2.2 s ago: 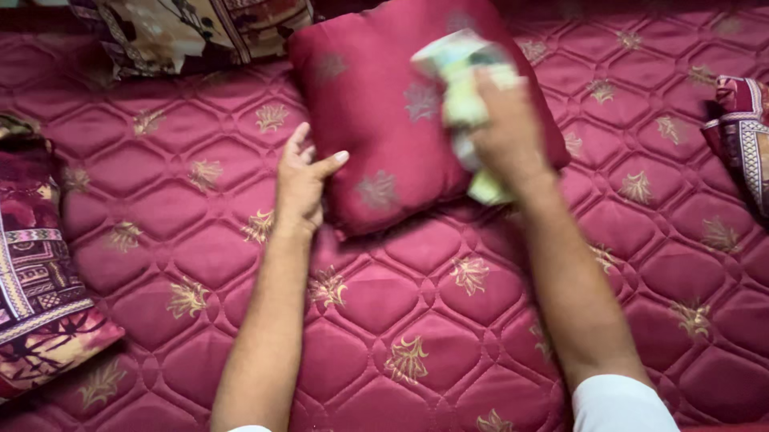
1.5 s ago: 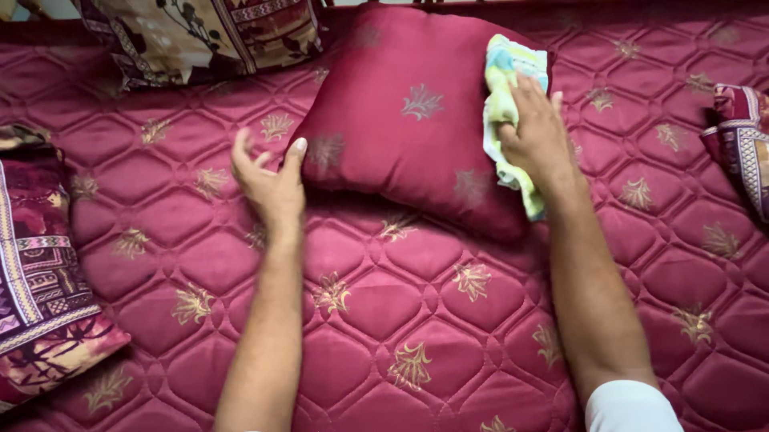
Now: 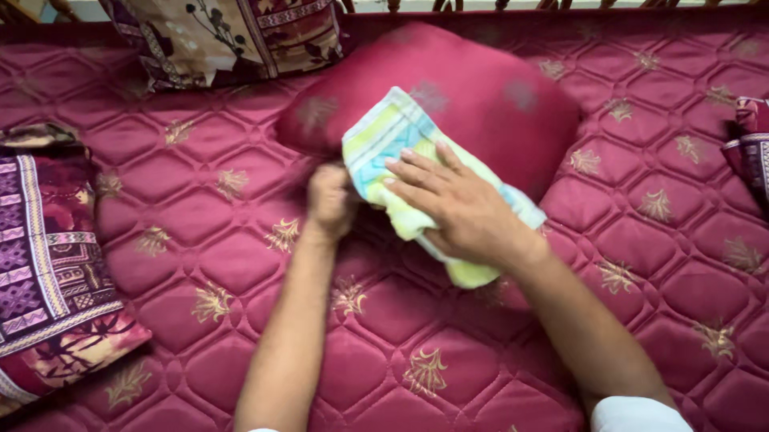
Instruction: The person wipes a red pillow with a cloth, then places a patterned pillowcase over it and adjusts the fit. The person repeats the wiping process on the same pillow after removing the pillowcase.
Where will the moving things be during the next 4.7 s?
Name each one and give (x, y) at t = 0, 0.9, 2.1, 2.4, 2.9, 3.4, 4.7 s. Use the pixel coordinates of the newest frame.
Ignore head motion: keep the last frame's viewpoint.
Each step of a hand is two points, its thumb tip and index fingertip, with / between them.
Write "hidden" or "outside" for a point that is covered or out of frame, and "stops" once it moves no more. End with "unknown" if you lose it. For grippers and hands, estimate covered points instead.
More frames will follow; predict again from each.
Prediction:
red square pillow: (430, 130) (445, 156) (410, 144) (418, 139) (430, 149) (421, 129) (435, 138)
yellow, blue and white striped cloth: (421, 180) (529, 139) (513, 135) (416, 174) (429, 182) (412, 182) (451, 144)
left hand: (357, 175)/(374, 174) (384, 231)/(346, 134) (363, 154)/(296, 127) (358, 159)/(301, 123) (382, 215)/(332, 112) (294, 162)/(273, 115) (396, 176)/(325, 136)
right hand: (425, 227)/(394, 184) (511, 131)/(511, 99) (504, 130)/(506, 109) (398, 207)/(394, 177) (433, 210)/(414, 172) (426, 217)/(387, 182) (438, 186)/(424, 149)

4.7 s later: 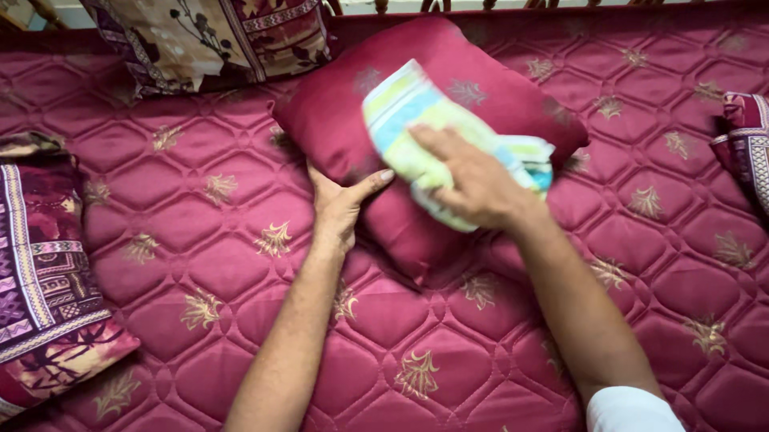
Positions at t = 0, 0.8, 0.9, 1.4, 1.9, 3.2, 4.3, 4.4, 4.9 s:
red square pillow: (427, 138) (442, 159) (438, 162) (420, 146) (412, 134) (433, 148) (449, 160) (455, 163) (469, 141)
yellow, blue and white striped cloth: (442, 144) (422, 171) (509, 130) (444, 158) (422, 159) (523, 119) (527, 88) (550, 120) (675, 33)
left hand: (388, 177)/(316, 138) (365, 186)/(348, 137) (374, 182)/(346, 133) (353, 259)/(334, 142) (323, 160)/(270, 167) (361, 183)/(326, 131) (364, 180)/(335, 135) (361, 172)/(343, 136) (336, 160)/(313, 123)
right hand: (429, 186)/(415, 149) (407, 208)/(396, 169) (487, 138)/(483, 123) (449, 200)/(420, 163) (439, 200)/(410, 172) (478, 125)/(512, 82) (516, 87)/(518, 89) (535, 113)/(544, 119) (690, 84)/(629, 27)

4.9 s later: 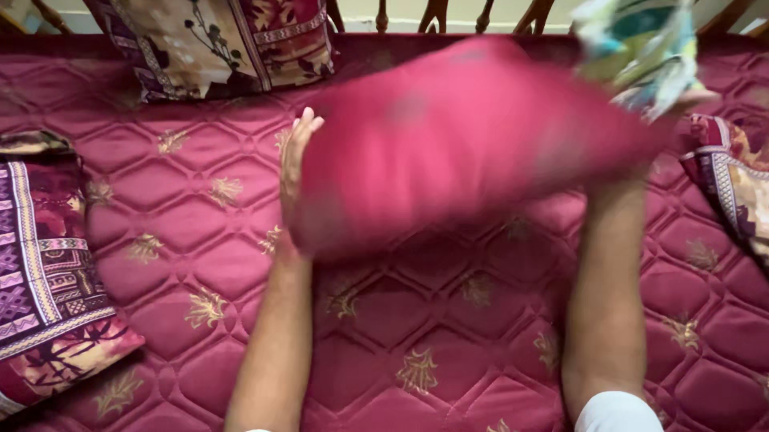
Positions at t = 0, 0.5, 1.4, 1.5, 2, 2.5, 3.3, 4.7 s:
red square pillow: (463, 144) (431, 166) (457, 148) (461, 148) (430, 144) (415, 137) (441, 179) (444, 189)
yellow, blue and white striped cloth: (637, 54) (514, 193) (479, 154) (429, 181) (421, 166) (454, 130) (406, 165) (472, 159)
left hand: (338, 161)/(319, 124) (338, 204)/(353, 139) (407, 209)/(380, 178) (412, 206)/(403, 169) (356, 198)/(333, 146) (380, 167)/(330, 155) (338, 154)/(338, 130) (371, 197)/(343, 166)
right hand: (650, 96)/(599, 48) (544, 201)/(496, 146) (442, 157)/(443, 132) (421, 193)/(405, 159) (411, 202)/(398, 163) (441, 165)/(440, 129) (384, 208)/(378, 161) (472, 190)/(459, 147)

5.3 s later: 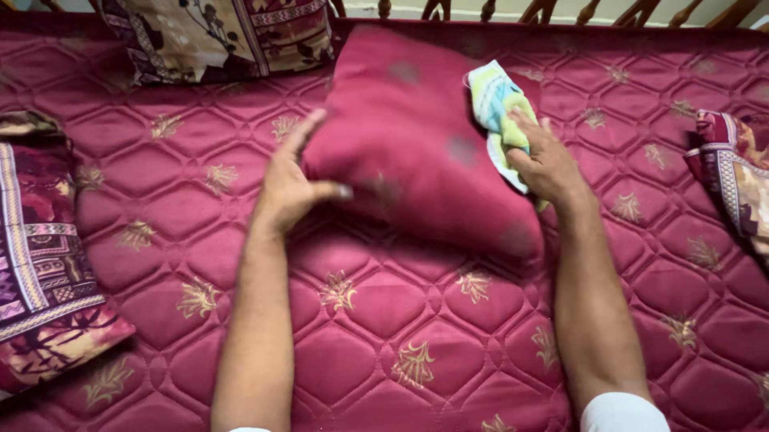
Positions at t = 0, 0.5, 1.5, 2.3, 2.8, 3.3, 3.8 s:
red square pillow: (427, 142) (411, 141) (447, 144) (441, 167) (460, 168) (450, 145) (464, 137)
yellow, blue and white striped cloth: (505, 122) (519, 117) (363, 197) (515, 108) (490, 157) (439, 199) (449, 180)
left hand: (349, 196)/(319, 111) (389, 166)/(306, 143) (353, 161)/(342, 139) (361, 163)/(343, 132) (371, 251)/(384, 155) (376, 174)/(309, 145) (402, 192)/(355, 154)
right hand: (503, 155)/(497, 111) (512, 134)/(511, 100) (358, 240)/(340, 192) (509, 112)/(518, 96) (496, 173)/(478, 138) (443, 210)/(414, 185) (450, 212)/(434, 162)

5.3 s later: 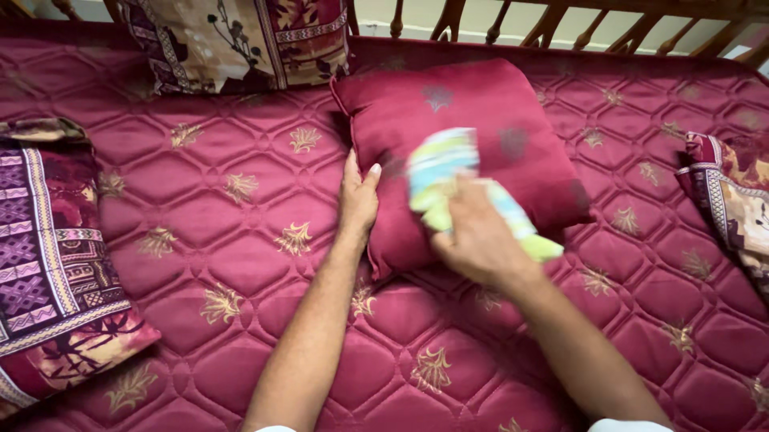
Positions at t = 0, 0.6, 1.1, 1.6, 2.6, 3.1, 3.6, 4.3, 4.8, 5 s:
red square pillow: (459, 162) (458, 167) (452, 162) (454, 164) (450, 133) (450, 154) (467, 142) (443, 156) (461, 181) (457, 165)
yellow, blue and white striped cloth: (459, 192) (492, 86) (451, 187) (564, 174) (527, 131) (451, 183) (444, 171) (450, 173) (433, 202) (555, 131)
left hand: (378, 163)/(358, 140) (374, 172)/(356, 145) (366, 166)/(348, 142) (401, 179)/(376, 148) (389, 172)/(320, 176) (355, 162)/(322, 138) (393, 201)/(383, 164) (352, 174)/(343, 134) (359, 214)/(362, 159) (346, 161)/(321, 139)
right hand: (442, 233)/(447, 183) (455, 80)/(475, 61) (430, 230)/(413, 194) (547, 150)/(564, 128) (518, 166)/(500, 138) (469, 213)/(442, 183) (441, 214)/(424, 178) (446, 213)/(443, 161) (450, 226)/(425, 189) (544, 142)/(544, 108)

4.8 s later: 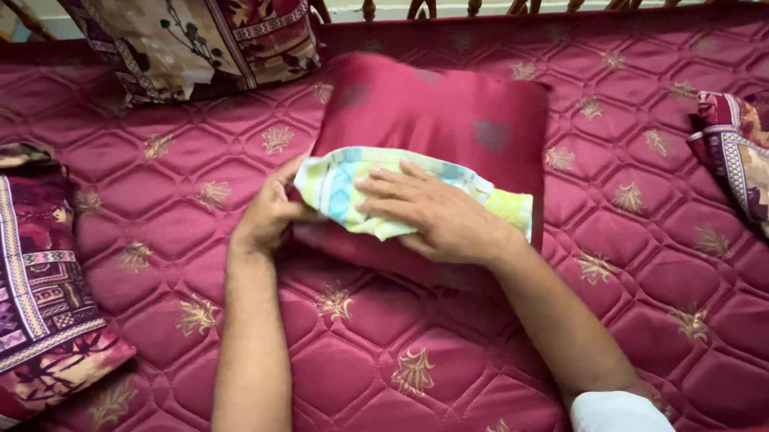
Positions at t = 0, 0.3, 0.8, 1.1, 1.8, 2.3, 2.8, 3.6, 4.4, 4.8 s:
red square pillow: (427, 168) (427, 150) (410, 157) (419, 153) (424, 152) (426, 154) (418, 154) (400, 118) (395, 179) (411, 181)
yellow, blue and white striped cloth: (396, 192) (528, 107) (492, 101) (465, 117) (381, 193) (449, 123) (539, 117) (451, 134) (548, 146) (453, 183)
left hand: (323, 209)/(325, 152) (314, 155)/(287, 134) (351, 162)/(293, 150) (339, 153)/(298, 128) (333, 151)/(295, 135) (351, 154)/(309, 131) (376, 191)/(351, 149) (299, 157)/(288, 149) (295, 153)/(250, 146) (411, 188)/(389, 111)
right hand: (417, 216)/(385, 179) (517, 119)/(514, 83) (485, 119)/(489, 98) (447, 162)/(440, 140) (384, 239)/(362, 202) (452, 183)/(447, 157) (528, 143)/(523, 129) (474, 175)/(448, 148) (585, 111)/(531, 81) (460, 197)/(438, 145)

